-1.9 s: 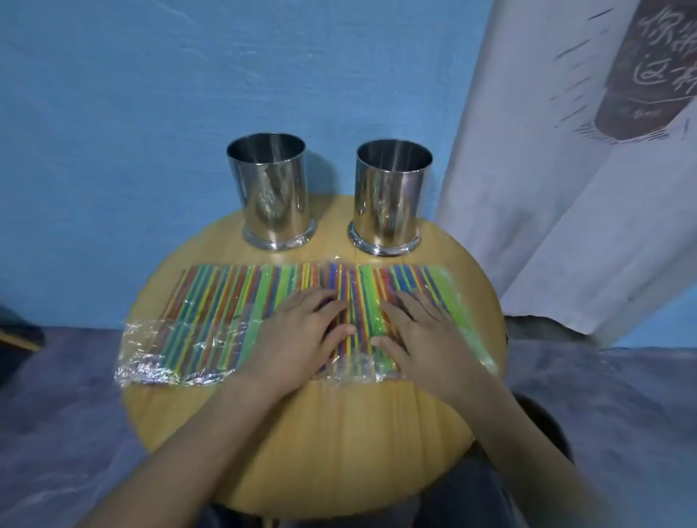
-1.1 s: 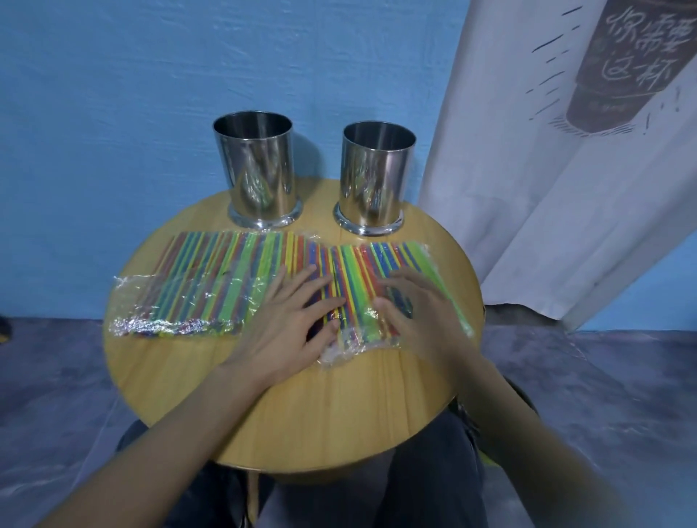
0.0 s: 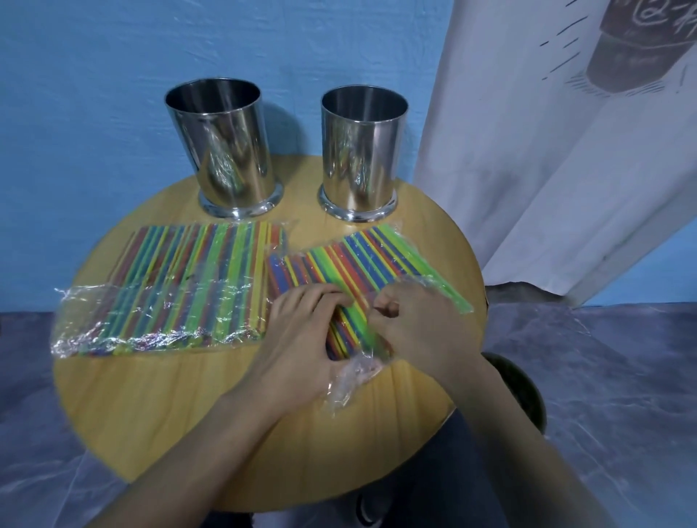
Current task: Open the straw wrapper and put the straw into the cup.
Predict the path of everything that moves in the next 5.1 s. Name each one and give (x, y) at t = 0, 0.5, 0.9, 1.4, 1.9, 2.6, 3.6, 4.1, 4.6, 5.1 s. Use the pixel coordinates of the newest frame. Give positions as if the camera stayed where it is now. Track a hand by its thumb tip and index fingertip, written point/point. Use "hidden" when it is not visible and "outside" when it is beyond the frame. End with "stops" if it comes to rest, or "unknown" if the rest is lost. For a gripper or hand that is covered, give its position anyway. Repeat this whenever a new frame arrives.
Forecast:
bundle of colorful straws: (357, 283) (350, 282) (349, 284) (354, 288) (356, 287) (351, 288) (322, 249) (351, 274) (351, 252) (334, 260)
clear plastic straw wrapper: (359, 296) (355, 295) (356, 301) (367, 318) (370, 314) (358, 310) (325, 234) (346, 239) (352, 224) (338, 260)
left hand: (380, 353)/(353, 298) (367, 339)/(347, 279) (366, 336)/(370, 295) (381, 323)/(380, 296) (329, 336)/(353, 329) (344, 344)/(350, 266) (318, 222)/(315, 226) (303, 223)/(348, 214) (327, 223)/(340, 208) (356, 303)/(336, 287)
right hand: (368, 310)/(381, 324) (397, 304)/(405, 320) (409, 324)/(403, 280) (435, 358)/(453, 382) (482, 338)/(488, 322) (408, 329)/(402, 305) (354, 310)/(366, 237) (355, 264)/(363, 234) (318, 264)/(355, 227) (317, 324)/(339, 262)

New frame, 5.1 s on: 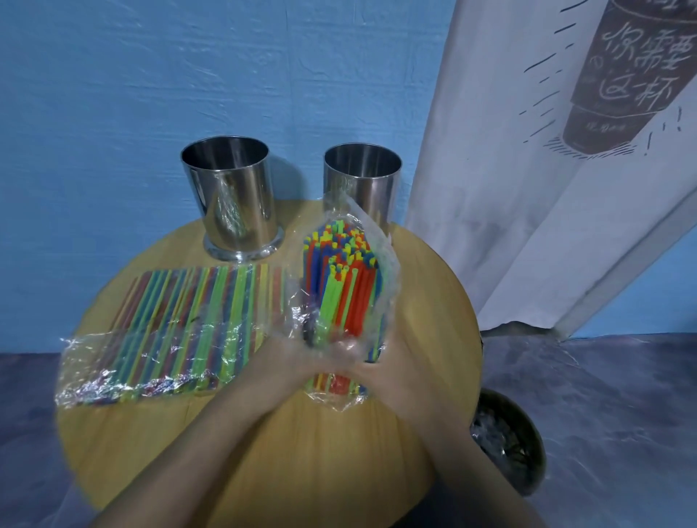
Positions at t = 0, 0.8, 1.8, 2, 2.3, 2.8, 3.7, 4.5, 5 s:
bundle of colorful straws: (340, 305) (335, 300) (348, 309) (350, 311) (347, 310) (354, 304) (377, 229) (383, 163) (381, 172)
clear plastic straw wrapper: (343, 305) (336, 298) (344, 351) (345, 362) (341, 364) (339, 361) (380, 251) (398, 166) (403, 169)
left hand: (363, 348)/(340, 330) (368, 328)/(337, 282) unknown
right hand: (323, 367)/(344, 307) (375, 293)/(348, 286) unknown

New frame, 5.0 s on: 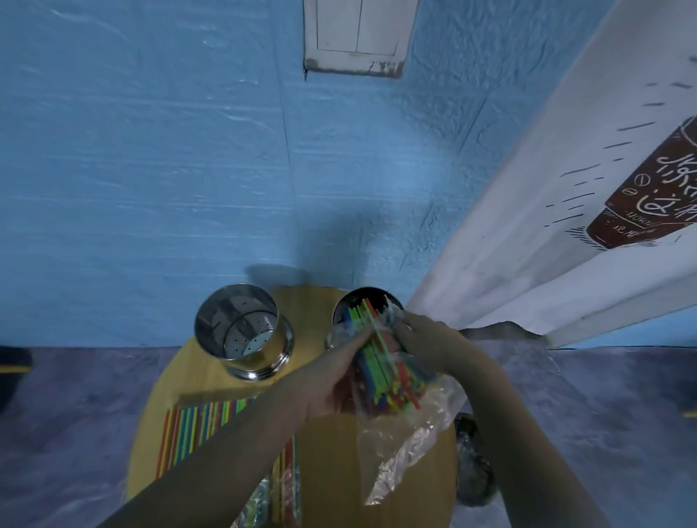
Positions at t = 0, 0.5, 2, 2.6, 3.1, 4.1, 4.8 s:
bundle of colorful straws: (383, 357) (367, 324) (368, 339) stops
clear plastic straw wrapper: (401, 405) (402, 396) (389, 516) (385, 508) outside stops
bundle of colorful straws: (218, 452) (218, 452) (218, 452) (218, 452) (233, 444) (244, 490) (239, 512)
clear plastic straw wrapper: (218, 461) (218, 461) (218, 461) (218, 461) (226, 455) (244, 500) (239, 521)
left hand: (380, 325)/(388, 361) (372, 320)/(388, 346) (364, 442)/(357, 469) (376, 464)/(379, 441) (243, 495)/(245, 476) outside/(236, 498) outside/(240, 511)
right hand: (394, 318)/(390, 311) (404, 310)/(402, 310) (423, 432)/(409, 433) (411, 447)/(411, 414) (352, 490)/(349, 460) outside/(263, 519) outside

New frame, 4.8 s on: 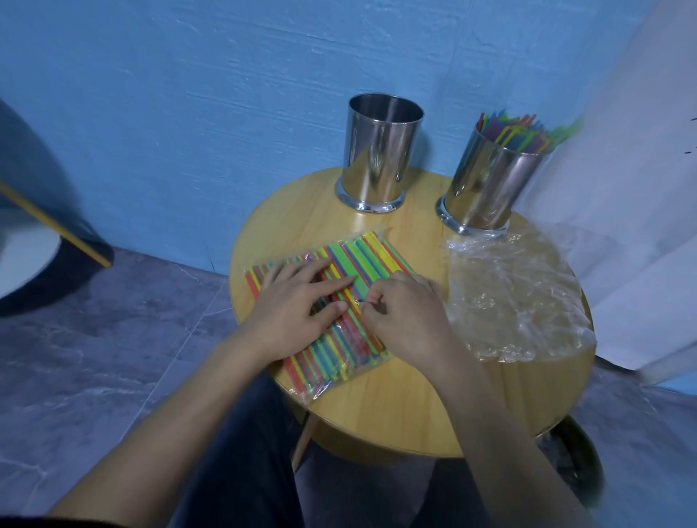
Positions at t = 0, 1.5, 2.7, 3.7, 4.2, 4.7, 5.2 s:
bundle of colorful straws: (332, 314) (343, 279) (361, 283) (388, 263) (400, 283) (389, 266) (389, 266)
clear plastic straw wrapper: (332, 319) (348, 294) (372, 296) (391, 237) (398, 253) stops
left hand: (348, 299)/(353, 273) (339, 296)/(352, 303) (359, 306)/(365, 237) (381, 210)/(385, 239) (381, 262)/(393, 258) (418, 286)/(406, 254) (416, 274)/(407, 241)
right hand: (360, 298)/(368, 307) (413, 313)/(444, 253) (407, 264)/(395, 276) (373, 274)/(397, 242) (387, 285)/(414, 255) (367, 290)/(394, 250) (423, 273)/(400, 283)

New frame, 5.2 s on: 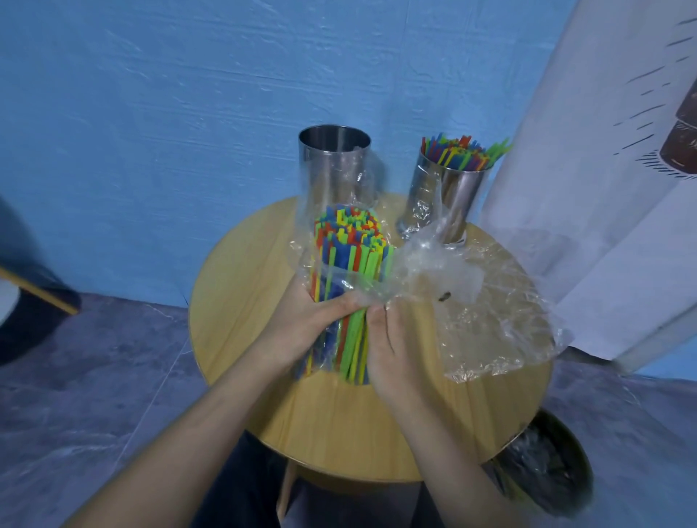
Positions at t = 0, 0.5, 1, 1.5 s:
clear plastic straw wrapper: (354, 274) (354, 280) (343, 284) (349, 286)
left hand: (366, 299)/(359, 267) (361, 311)/(356, 299) (347, 337)/(346, 300) (371, 319)/(347, 277)
right hand: (375, 297)/(355, 309) (337, 331)/(344, 331) (306, 343)/(333, 295) (371, 314)/(365, 341)

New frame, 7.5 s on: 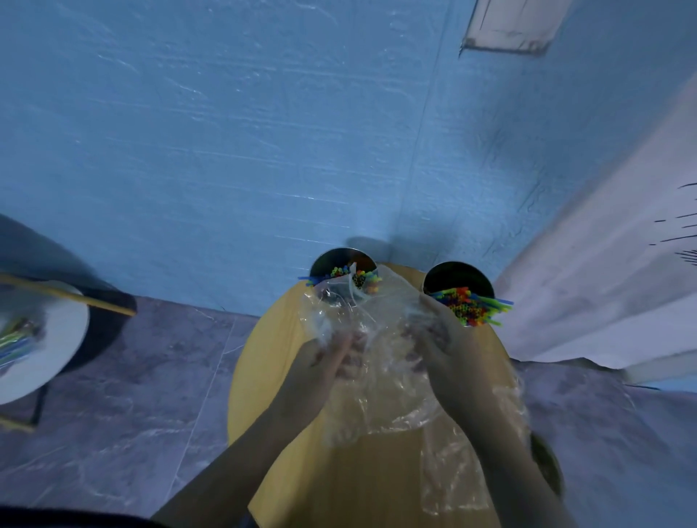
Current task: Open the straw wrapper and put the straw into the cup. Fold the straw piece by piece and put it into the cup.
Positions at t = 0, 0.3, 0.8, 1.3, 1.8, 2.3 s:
clear plastic straw wrapper: (376, 354) (389, 380) (457, 427) (458, 420) (441, 424) (433, 422)
left hand: (348, 330)/(369, 339) (350, 357)/(363, 370) (429, 411)/(416, 382) (455, 437)/(451, 401) (408, 430)/(407, 405) (377, 467)/(381, 431)
right hand: (416, 327)/(419, 294) (432, 364)/(441, 325) (515, 424)/(523, 391) (460, 435)/(467, 407) (455, 434)/(459, 416) (412, 446)/(416, 427)

